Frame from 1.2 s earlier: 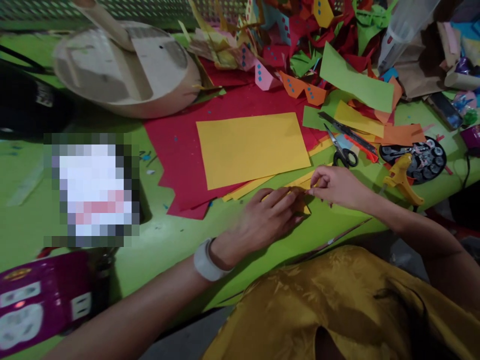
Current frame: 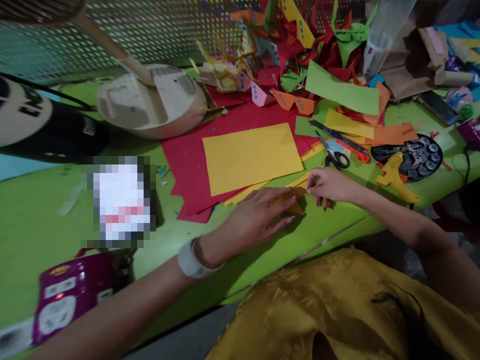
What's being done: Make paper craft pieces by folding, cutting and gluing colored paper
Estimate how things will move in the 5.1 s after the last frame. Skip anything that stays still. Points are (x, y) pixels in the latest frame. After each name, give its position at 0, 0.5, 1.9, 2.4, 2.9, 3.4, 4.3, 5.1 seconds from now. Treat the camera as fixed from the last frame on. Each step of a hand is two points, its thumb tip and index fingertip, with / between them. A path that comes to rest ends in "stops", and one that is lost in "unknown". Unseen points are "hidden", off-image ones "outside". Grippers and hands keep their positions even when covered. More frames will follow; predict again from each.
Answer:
left hand: (292, 217)/(297, 203) (310, 198)/(288, 218) (274, 200)/(284, 201) (284, 189)/(292, 191) (284, 201)/(295, 199) (295, 208)/(302, 203) (301, 209)/(300, 198) (286, 204)/(299, 202)
right hand: (306, 193)/(309, 190) (306, 193)/(308, 190) (328, 197)/(312, 191) (314, 198)/(305, 203) (307, 194)/(306, 196) (306, 190)/(305, 189) stops

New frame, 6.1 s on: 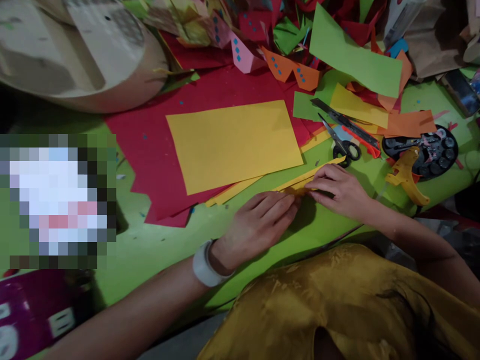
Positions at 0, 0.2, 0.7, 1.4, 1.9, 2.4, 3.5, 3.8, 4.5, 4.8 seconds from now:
folded yellow paper glasses: (300, 185) (298, 186) (303, 182) (305, 182) (307, 180) (307, 180) (305, 183) (301, 186) (306, 184) (304, 160)
left hand: (289, 208)/(300, 209) (291, 211)/(301, 209) (300, 211)/(302, 205) (299, 210)/(304, 200) (303, 213)/(304, 198) (304, 215)/(304, 197) (314, 198)/(294, 218) (302, 203)/(283, 225) (290, 189)/(289, 188) (297, 185)/(284, 181)
right hand: (310, 190)/(303, 190) (310, 191)/(303, 192) (319, 180)/(308, 183) (315, 181)/(310, 182) (311, 192)/(324, 201) (316, 195)/(325, 200) (312, 195)/(323, 199) (311, 194)/(324, 199) (313, 177)/(329, 185) (335, 148)/(340, 164)

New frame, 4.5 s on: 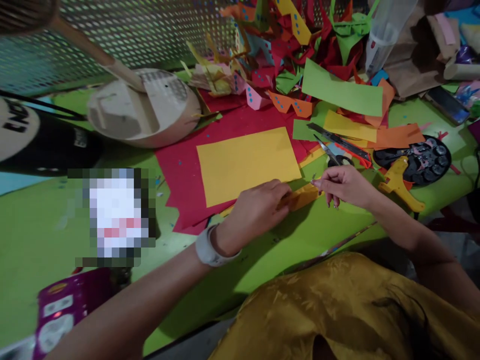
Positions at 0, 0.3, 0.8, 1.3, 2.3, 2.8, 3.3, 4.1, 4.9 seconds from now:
folded yellow paper glasses: (302, 195) (299, 174) (296, 192) (294, 193) (303, 197) (297, 194) stops
left hand: (289, 200)/(289, 200) (293, 195)/(283, 193) (299, 190)/(289, 201) (295, 190)/(294, 199) (302, 197)/(297, 206) (304, 198)/(293, 210) (303, 197)/(291, 212) (300, 197)/(291, 208) (299, 196)/(296, 203)
right hand: (305, 188)/(322, 195) (321, 162)/(331, 175) (300, 187)/(314, 194) (306, 191)/(298, 190) (299, 182)/(303, 185) (294, 183)/(296, 187) (295, 184)/(291, 168) (287, 190)/(300, 188) (288, 186)/(300, 190)

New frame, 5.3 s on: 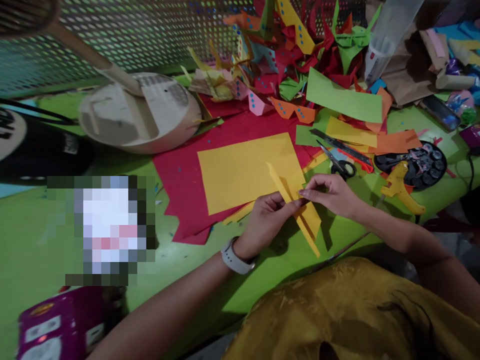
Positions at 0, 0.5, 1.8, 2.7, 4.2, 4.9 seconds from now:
folded yellow paper glasses: (301, 204) (302, 204) (299, 198) (297, 197) stops
left hand: (306, 201)/(306, 197) (305, 206)/(305, 199) (302, 203)/(296, 205) (301, 201)/(294, 204) (305, 199)/(296, 206) (303, 200)/(298, 204)
right hand: (294, 194)/(307, 198) (295, 194)/(306, 197) (304, 195)/(307, 198) (313, 203)/(299, 213) (306, 198)/(319, 207) (305, 200)/(317, 207)

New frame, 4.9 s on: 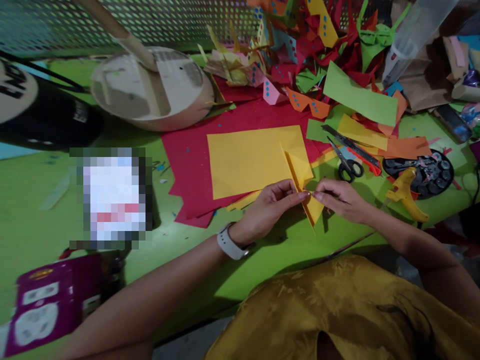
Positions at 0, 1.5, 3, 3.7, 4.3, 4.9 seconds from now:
folded yellow paper glasses: (305, 188) (304, 204) (306, 201) (309, 189) (304, 186) (301, 180)
left hand: (310, 195)/(304, 199) (313, 209)/(310, 208) (304, 203)/(303, 207) (312, 196)/(304, 205) (305, 185)/(296, 196) (304, 184)/(297, 190)
right hand: (311, 195)/(322, 203) (310, 209)/(318, 212) (315, 202)/(319, 207) (316, 196)/(321, 202) (316, 211)/(301, 216) (310, 212)/(302, 210)

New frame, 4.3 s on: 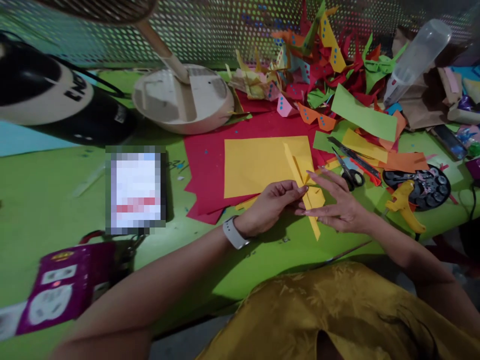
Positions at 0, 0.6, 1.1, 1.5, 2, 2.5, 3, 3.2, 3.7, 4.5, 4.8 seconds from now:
folded yellow paper glasses: (308, 191) (306, 186) (307, 182) (308, 181) (309, 182) (309, 183) (309, 184) (309, 184) (306, 182) (294, 176) (300, 180)
left hand: (310, 189)/(301, 200) (310, 188)/(302, 195) (309, 189)/(302, 196) (308, 190)/(306, 195) (308, 193)/(310, 193) (311, 197)/(311, 198) (312, 197)/(311, 199) (312, 197)/(310, 200) (310, 194)/(307, 200) (301, 186)/(298, 191) (307, 193)/(305, 195)
right hand: (318, 215)/(305, 218) (312, 216)/(305, 214) (317, 201)/(317, 208) (315, 197)/(318, 203) (316, 198)/(319, 203) (314, 197)/(320, 203) (314, 198)/(321, 204) (313, 198)/(320, 205) (312, 198)/(319, 204) (315, 194)/(319, 194) (307, 200)/(309, 204)

